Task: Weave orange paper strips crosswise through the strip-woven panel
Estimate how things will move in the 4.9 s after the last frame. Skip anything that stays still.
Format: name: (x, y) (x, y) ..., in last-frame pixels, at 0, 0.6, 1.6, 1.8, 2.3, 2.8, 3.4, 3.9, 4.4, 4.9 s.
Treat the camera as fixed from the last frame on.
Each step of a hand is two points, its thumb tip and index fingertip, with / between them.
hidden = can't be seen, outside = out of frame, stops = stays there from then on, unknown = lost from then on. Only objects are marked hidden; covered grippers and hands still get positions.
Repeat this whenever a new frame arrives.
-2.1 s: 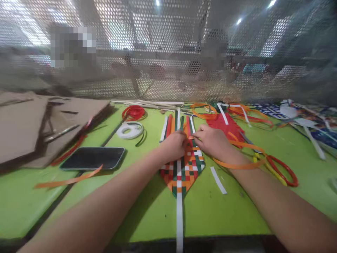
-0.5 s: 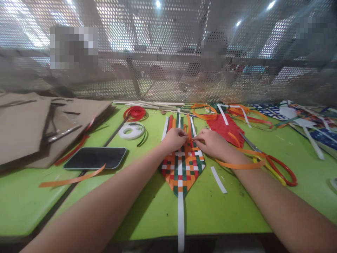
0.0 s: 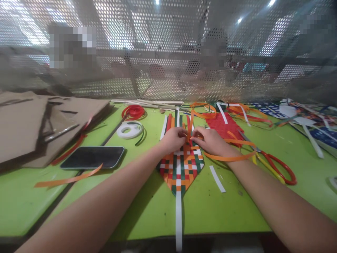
long orange paper strip: (232, 159) (230, 153) (226, 163) (225, 156) (217, 149) (216, 154) (210, 140) (212, 151) stops
left hand: (186, 141)/(189, 136) (185, 140)/(188, 136) (178, 136)/(173, 139) (173, 134)/(169, 136) (182, 141)/(186, 142) (180, 136)/(181, 136) (179, 134)/(181, 132) (180, 119)/(180, 127) (179, 119)/(183, 129) (182, 136)/(183, 133)
right hand: (194, 140)/(193, 138) (196, 137)/(197, 136) (196, 140)/(193, 137) (196, 139)/(192, 138) (196, 139)/(191, 139) (197, 139)/(185, 136) (193, 142)/(184, 140) stops

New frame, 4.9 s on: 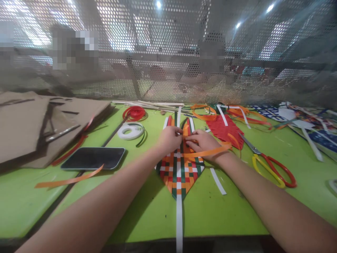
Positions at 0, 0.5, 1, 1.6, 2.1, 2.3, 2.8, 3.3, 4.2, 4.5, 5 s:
long orange paper strip: (211, 153) (211, 142) (210, 133) (209, 131) (207, 132) (207, 131) (207, 135) (206, 149) stops
right hand: (189, 143)/(185, 142) (187, 140)/(185, 141) (191, 138)/(188, 139) (187, 136)/(187, 140) (187, 136)/(187, 140) (187, 136)/(187, 141) (187, 139)/(186, 140) (186, 139)/(183, 137) (184, 142)/(175, 137) stops

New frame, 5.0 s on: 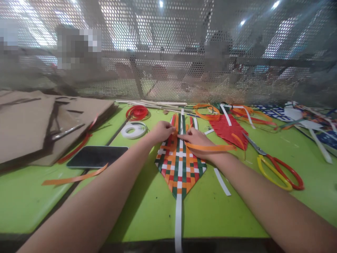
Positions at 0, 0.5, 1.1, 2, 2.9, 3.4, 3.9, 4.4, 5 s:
left hand: (177, 129)/(174, 134) (169, 136)/(174, 134) (170, 135)/(172, 136) (171, 138)/(171, 140) (171, 138)/(171, 140) (170, 140)/(170, 140) (173, 135)/(173, 136) (172, 133)/(174, 134) (164, 135)/(170, 130)

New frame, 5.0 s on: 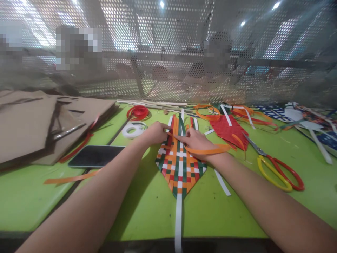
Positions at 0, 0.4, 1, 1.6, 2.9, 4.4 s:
long orange paper strip: (209, 152) (208, 151) (206, 148) (201, 149) (200, 146) (198, 144)
right hand: (187, 144)/(175, 137) (188, 145)/(175, 137) (188, 140)/(178, 134) (179, 142)/(170, 137) stops

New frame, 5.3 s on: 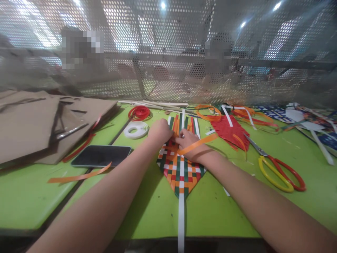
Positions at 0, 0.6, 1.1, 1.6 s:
right hand: (180, 145)/(176, 144) (181, 143)/(174, 137) (180, 144)/(176, 140) (181, 145)/(174, 137)

